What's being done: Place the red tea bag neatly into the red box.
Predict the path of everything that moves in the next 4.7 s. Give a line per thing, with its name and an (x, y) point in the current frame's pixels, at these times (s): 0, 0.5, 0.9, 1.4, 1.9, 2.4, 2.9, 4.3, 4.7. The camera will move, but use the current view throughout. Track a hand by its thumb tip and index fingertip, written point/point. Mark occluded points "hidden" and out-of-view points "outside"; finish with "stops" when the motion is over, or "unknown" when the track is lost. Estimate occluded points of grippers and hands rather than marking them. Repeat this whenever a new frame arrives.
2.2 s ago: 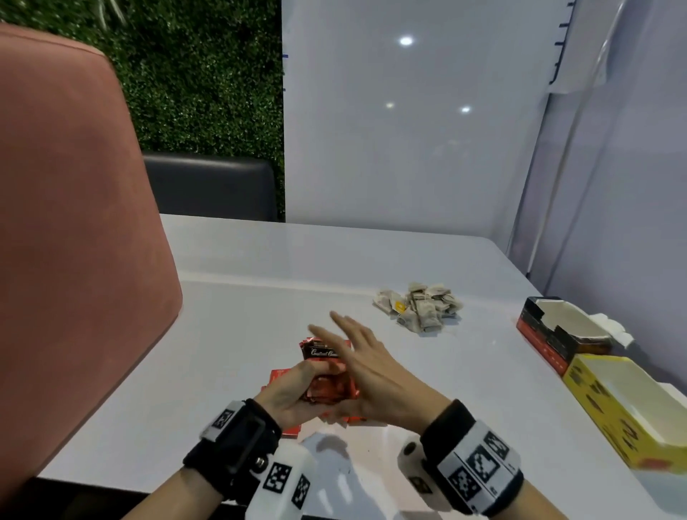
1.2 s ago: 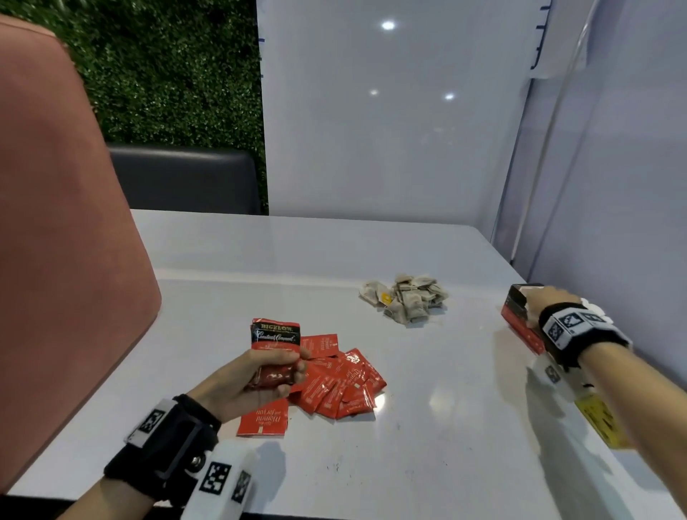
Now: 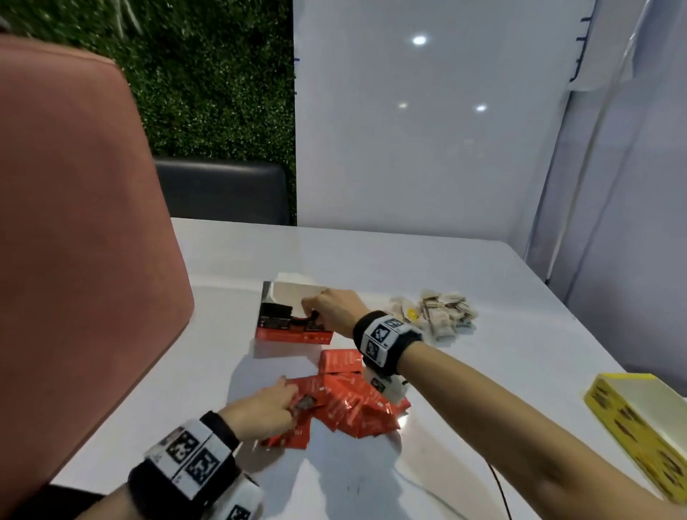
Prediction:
red and black tea box: (292, 316) (265, 357) stops
stack of red tea bags: (301, 405) (239, 355) (263, 357) (285, 327) (297, 312) (279, 348) (283, 343) stops
stack of red tea bags: (293, 431) (293, 431) (293, 431) (293, 431) (293, 431) (293, 431) (293, 431) (329, 360) (311, 357)
stack of red tea bags: (343, 393) (343, 393) (347, 378) (372, 421) stops
stack of red tea bags: (375, 413) (375, 413) (385, 389) (428, 456) stops
left hand: (296, 417)/(311, 398) (234, 361)/(248, 335) (253, 365)/(251, 365) (296, 343)/(298, 343) (287, 336)/(263, 279) (266, 377)/(285, 322) (275, 376)/(288, 321) (310, 376)/(327, 348) (287, 316)/(326, 321)
right hand: (324, 310)/(315, 314) (294, 327)/(299, 300) (323, 426)/(316, 387) (364, 383)/(351, 332) (312, 304)/(300, 303) (286, 352)/(272, 347) (284, 349)/(285, 346) (332, 367)/(329, 364) (336, 359)/(313, 378)

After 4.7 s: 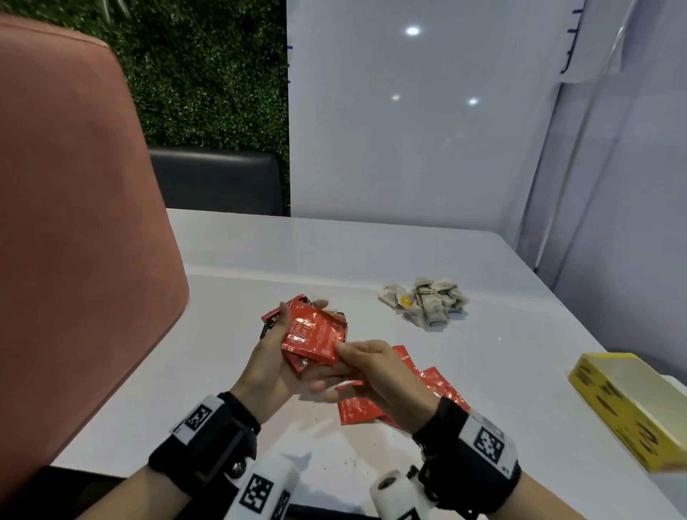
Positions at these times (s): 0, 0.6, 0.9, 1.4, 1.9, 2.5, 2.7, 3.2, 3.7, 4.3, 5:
stack of red tea bags: (312, 335) (302, 348) (297, 370) (291, 386) (318, 351) (337, 341) (331, 336) (338, 323) (335, 336) (322, 367) (315, 324)
left hand: (286, 299)/(324, 304) (300, 303)/(324, 320) (297, 334)/(320, 347) (294, 342)/(324, 369) (342, 366)/(342, 355) (354, 346)/(357, 336) (341, 338)/(351, 331) (336, 325)/(348, 324) (349, 337)/(359, 336) (339, 344)/(345, 344) (315, 359)/(325, 349)
right hand: (334, 340)/(312, 358) (345, 321)/(350, 317) (292, 394)/(300, 373) (392, 407)/(361, 379) (384, 375)/(381, 373) (390, 306)/(381, 289) (393, 312)/(383, 300) (364, 325)/(365, 303) (357, 340)/(356, 302) (325, 389)/(290, 309) (323, 332)/(303, 300)

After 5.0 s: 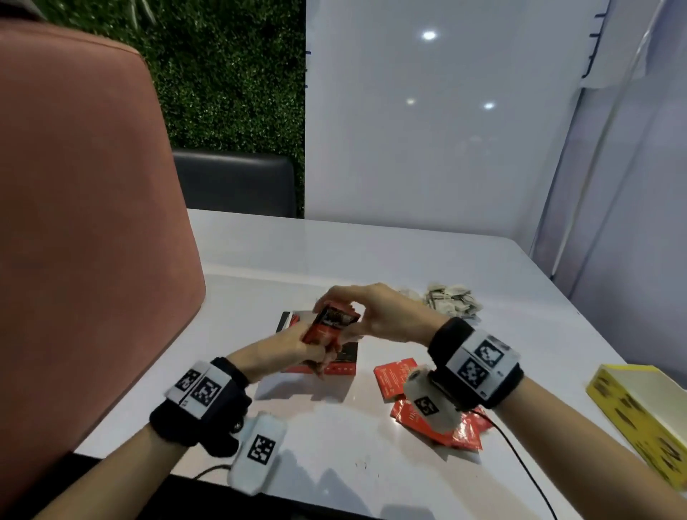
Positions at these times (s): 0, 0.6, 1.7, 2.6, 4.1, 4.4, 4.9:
stack of red tea bags: (330, 325) (305, 331) (310, 334) stops
stack of red tea bags: (397, 381) (397, 381) (397, 381) (449, 401) (377, 351) (407, 346) (402, 351)
left hand: (329, 360)/(340, 350) (292, 355)/(301, 305) (295, 360)/(298, 306) (410, 389)/(410, 349) (371, 364)/(379, 332) (382, 369)/(389, 353) (380, 361)/(387, 350)
right hand: (337, 334)/(319, 302) (311, 327)/(299, 321) (331, 315)/(334, 317) (453, 423)/(467, 384) (457, 348)/(459, 331) (436, 347)/(431, 322) (434, 352)/(427, 348)

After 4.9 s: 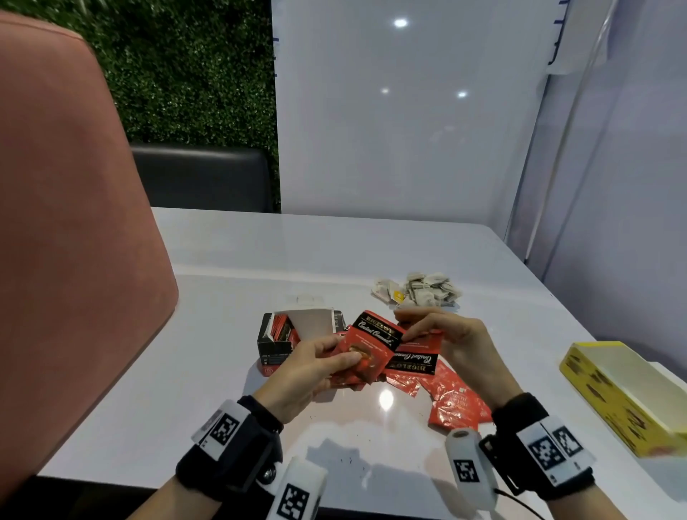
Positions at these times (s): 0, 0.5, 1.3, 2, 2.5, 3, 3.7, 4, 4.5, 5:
stack of red tea bags: (376, 347) (356, 325) (376, 324) (371, 343) (359, 349) (342, 348) (303, 301) (304, 315) (294, 332) (289, 329)
left hand: (360, 355)/(367, 344) (351, 330)/(351, 318) (361, 330)/(371, 319) (371, 339)/(374, 327) (367, 348)/(360, 314) (360, 352)/(365, 338) (298, 312)/(297, 302) (278, 346)/(257, 279) (273, 355)/(278, 308) (275, 355)/(281, 309)
right hand: (414, 343)/(406, 340) (400, 323)/(403, 319) (382, 315)/(393, 298) (369, 333)/(367, 326) (351, 397)/(338, 299) (348, 381)/(322, 331) (312, 301)/(299, 286) (305, 297)/(289, 287) (300, 330)/(277, 326) (300, 345)/(285, 324)

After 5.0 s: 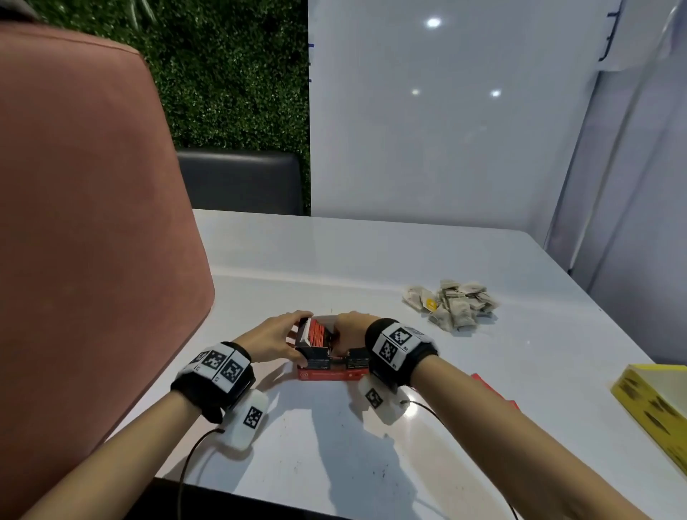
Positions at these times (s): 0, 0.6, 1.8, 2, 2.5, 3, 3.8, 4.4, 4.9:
stack of red tea bags: (321, 335) (335, 340) stops
stack of red tea bags: (491, 389) (491, 389) (488, 411) (487, 408) (439, 355) (400, 344) (411, 340) (405, 358) (409, 347)
left hand: (307, 361)/(313, 314) (313, 367)/(313, 312) (464, 376)/(456, 352) (469, 387)/(463, 367) (403, 341)/(414, 322) (364, 338)/(365, 332) (372, 327)/(368, 280) (405, 349)/(397, 329) (401, 357)/(408, 328)
right hand: (333, 352)/(317, 329) (371, 316)/(368, 305) (493, 431)/(502, 399) (493, 419)/(499, 393) (478, 361)/(478, 342) (421, 345)/(434, 324) (452, 351)/(453, 337) (409, 355)/(423, 344) (419, 355)/(416, 320)

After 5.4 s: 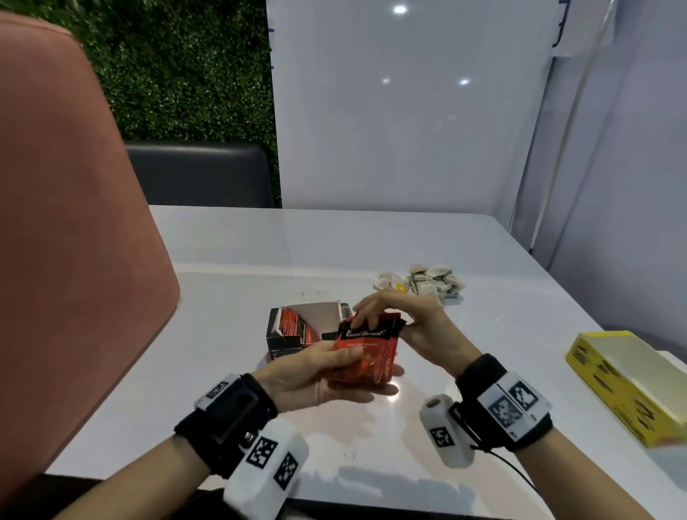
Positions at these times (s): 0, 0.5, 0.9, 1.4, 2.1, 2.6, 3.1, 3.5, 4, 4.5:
red and black tea box: (304, 328) (304, 328) (304, 328) (304, 328) (304, 328) (304, 328) (304, 328) (304, 328) (297, 343) (305, 336)
stack of red tea bags: (366, 352) (346, 346) (331, 354) (326, 360) (318, 322) (308, 329) (316, 331) (316, 331) hidden hidden
left hand: (370, 340)/(396, 352) (374, 357)/(380, 343) (356, 366)/(357, 361) (339, 393)/(341, 343) (288, 356)/(288, 294) (283, 351)/(290, 303) (283, 353)/(277, 302) (283, 354)/(270, 310) (284, 354)/(293, 299) (293, 338)/(312, 307)
right hand: (375, 324)/(368, 325) (343, 390)/(319, 312) (322, 390)/(306, 333) (328, 382)/(310, 320) (315, 317)/(300, 307) (314, 328)/(294, 326) (333, 289)/(347, 303) (327, 269)/(318, 275) (330, 330)/(317, 318) (333, 323)/(320, 309)

